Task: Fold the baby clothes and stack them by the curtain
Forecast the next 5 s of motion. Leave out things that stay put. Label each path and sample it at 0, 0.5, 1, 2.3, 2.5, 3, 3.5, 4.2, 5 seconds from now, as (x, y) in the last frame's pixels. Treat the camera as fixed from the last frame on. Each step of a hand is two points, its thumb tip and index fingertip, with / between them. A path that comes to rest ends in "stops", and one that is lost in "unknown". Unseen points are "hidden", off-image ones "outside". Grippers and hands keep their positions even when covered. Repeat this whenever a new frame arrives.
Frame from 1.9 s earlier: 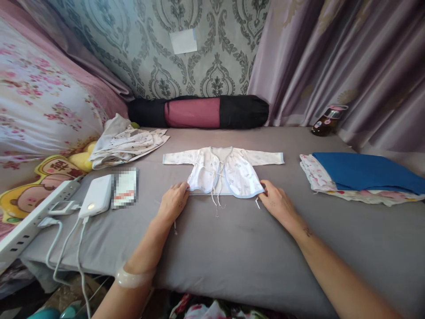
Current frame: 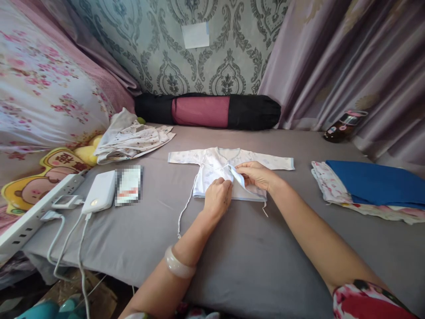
left hand: (230, 186)/(230, 190) (220, 189)/(224, 192) (230, 187)/(229, 181) (232, 195)/(236, 186) (232, 195)/(237, 187) (231, 192)/(232, 182) (232, 194)/(229, 181) (233, 194)/(218, 177) (229, 194)/(218, 179)
right hand: (234, 173)/(233, 173) (226, 187)/(225, 189) (258, 169)/(259, 175) (240, 178)/(244, 168) (240, 169)/(245, 161) (235, 159)/(230, 158) (234, 157)/(229, 159) (228, 154)/(228, 155) (221, 163)/(223, 156)

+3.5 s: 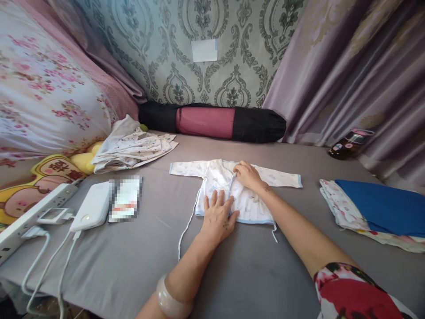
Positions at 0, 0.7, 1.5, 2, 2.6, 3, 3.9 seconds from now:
left hand: (236, 212)/(233, 198) (238, 213)/(222, 192) (234, 212)/(221, 194) (233, 214)/(235, 199) (232, 213)/(233, 199) (231, 213)/(231, 199) (219, 200)/(220, 199)
right hand: (238, 171)/(233, 172) (232, 167)/(231, 168) (225, 177)/(226, 169) (238, 180)/(241, 171) (235, 174)/(236, 165) (240, 204)/(237, 188) (227, 180)/(219, 180)

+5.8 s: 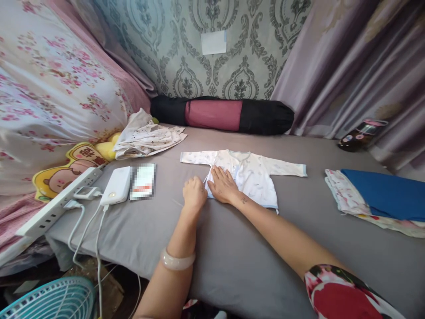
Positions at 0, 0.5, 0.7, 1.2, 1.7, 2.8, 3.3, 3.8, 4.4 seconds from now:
left hand: (201, 184)/(200, 184) (197, 199)/(194, 199) (195, 200)/(194, 202) (197, 189)/(197, 191) (230, 163)/(230, 159) (237, 183)/(233, 184) (235, 182)/(235, 180) (234, 182)/(236, 179) (207, 188)/(203, 187)
right hand: (209, 181)/(212, 169) (204, 187)/(208, 175) (203, 188)/(206, 176) (245, 187)/(245, 175) (242, 190)/(244, 178) unknown

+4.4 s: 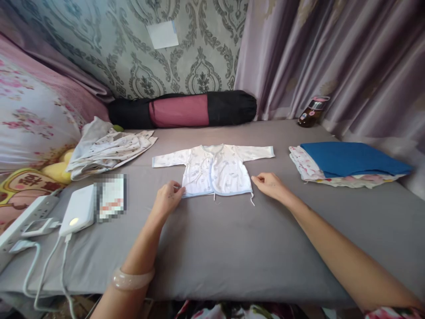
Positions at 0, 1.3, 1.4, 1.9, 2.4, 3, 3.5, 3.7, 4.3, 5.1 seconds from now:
left hand: (183, 188)/(180, 188) (218, 176)/(223, 169) (220, 177)/(221, 168) (221, 179)/(219, 168) (220, 175)/(215, 167) (216, 175)/(208, 167) (213, 175)/(208, 167) (212, 176)/(209, 166) (218, 176)/(218, 169) (221, 177)/(222, 171)
right hand: (252, 178)/(255, 185) (226, 176)/(222, 168) (225, 177)/(221, 168) (217, 155)/(221, 149) (211, 150)/(209, 147) (196, 155)/(194, 149) (209, 149)/(208, 143) (229, 154)/(232, 147) unknown

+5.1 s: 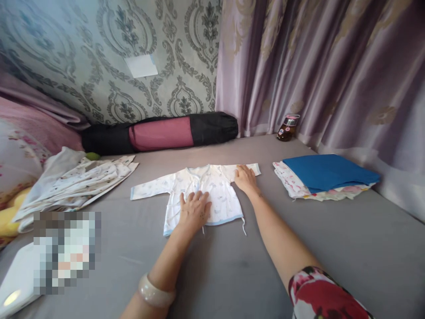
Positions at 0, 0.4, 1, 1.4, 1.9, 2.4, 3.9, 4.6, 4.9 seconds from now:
left hand: (209, 203)/(209, 196) (218, 184)/(218, 181) (229, 180)/(223, 170) (231, 180)/(223, 166) (204, 183)/(202, 174) (195, 191)/(194, 184) (196, 192)/(196, 181) (202, 195)/(197, 181) (202, 195)/(197, 181)
right hand: (238, 171)/(237, 167) (256, 169)/(261, 168) (255, 161)/(251, 161) (245, 156)/(240, 156) (235, 158)/(231, 157) (209, 166)/(212, 162) (198, 180)/(196, 172) (208, 176)/(213, 168) (214, 175)/(217, 166)

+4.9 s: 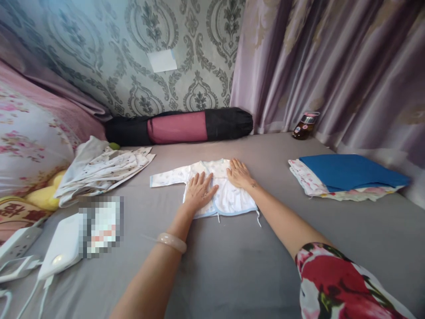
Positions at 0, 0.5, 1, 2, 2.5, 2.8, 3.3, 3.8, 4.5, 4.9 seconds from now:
left hand: (216, 187)/(212, 174) (216, 187)/(211, 174) (217, 187)/(211, 175) (169, 174)/(169, 171) (160, 178)/(156, 178) unknown
right hand: (228, 169)/(231, 161) (230, 169)/(232, 162) (229, 175)/(232, 166) (199, 174)/(196, 167) (189, 172)/(189, 168) (187, 174)/(189, 169) (183, 175)/(188, 168) (217, 163)/(212, 164) (217, 167)/(216, 165) (216, 168)/(214, 165)

